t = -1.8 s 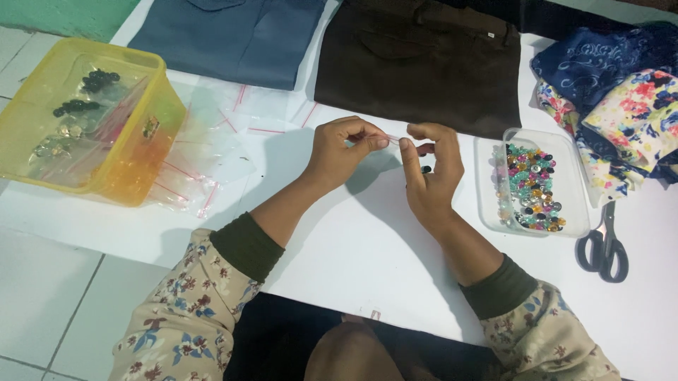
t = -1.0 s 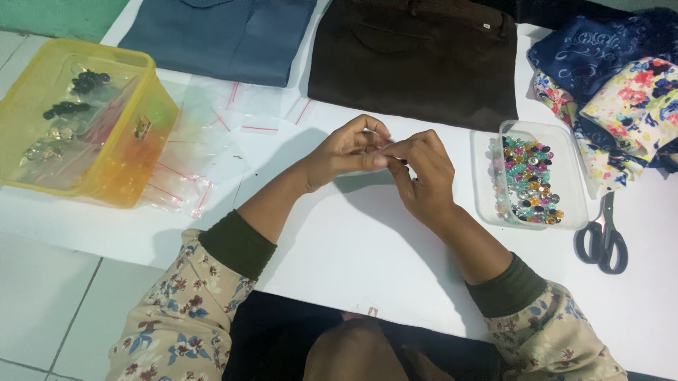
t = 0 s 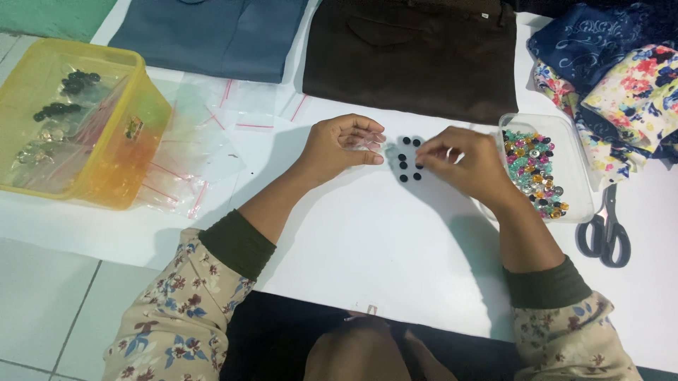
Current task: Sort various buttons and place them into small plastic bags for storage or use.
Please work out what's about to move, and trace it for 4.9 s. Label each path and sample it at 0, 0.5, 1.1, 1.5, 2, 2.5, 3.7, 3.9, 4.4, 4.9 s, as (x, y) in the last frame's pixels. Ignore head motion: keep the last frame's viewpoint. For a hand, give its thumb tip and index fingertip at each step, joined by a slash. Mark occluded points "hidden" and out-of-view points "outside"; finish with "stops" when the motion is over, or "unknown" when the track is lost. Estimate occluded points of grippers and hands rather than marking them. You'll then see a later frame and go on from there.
small clear zip bag: (366, 145) (373, 149) (384, 151) (379, 154) (386, 159) stops
left hand: (383, 164)/(382, 133) (389, 170)/(389, 137) (399, 169)/(397, 136) (397, 170)/(394, 136) (402, 180)/(402, 144) (399, 175)/(397, 137) (398, 176)/(398, 140) (397, 174)/(396, 137) stops
right hand: (420, 159)/(419, 153) (414, 164)/(412, 155) (409, 155)/(411, 150) (404, 178)/(402, 169) (399, 154)/(402, 147) (409, 163)/(406, 156) (418, 148)/(410, 141) (409, 160)/(406, 151) (400, 151)/(401, 144) (399, 155)/(395, 158)

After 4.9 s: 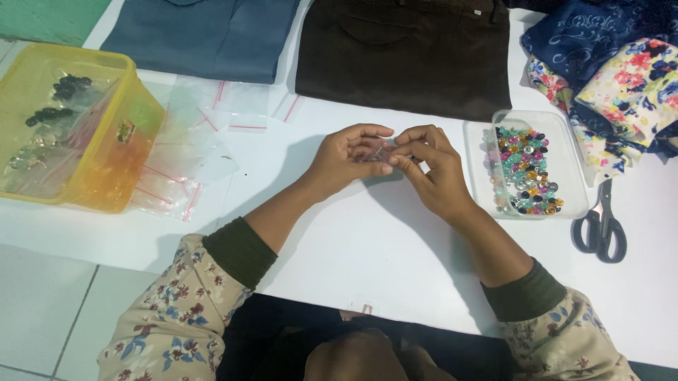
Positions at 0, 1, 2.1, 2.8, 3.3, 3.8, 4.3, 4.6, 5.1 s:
left hand: (392, 170)/(391, 133) (393, 181)/(393, 150) (394, 181)/(396, 140) (388, 186)/(396, 147) (390, 182)/(394, 143) (388, 176)/(389, 136) (387, 174)/(388, 131) stops
right hand: (392, 155)/(388, 158) (419, 157)/(416, 150) (415, 172)/(412, 166) (416, 146)/(413, 139) (425, 159)/(419, 151) (412, 147)/(408, 141) (409, 140)/(402, 129) (404, 154)/(395, 147) (394, 152)/(383, 142)

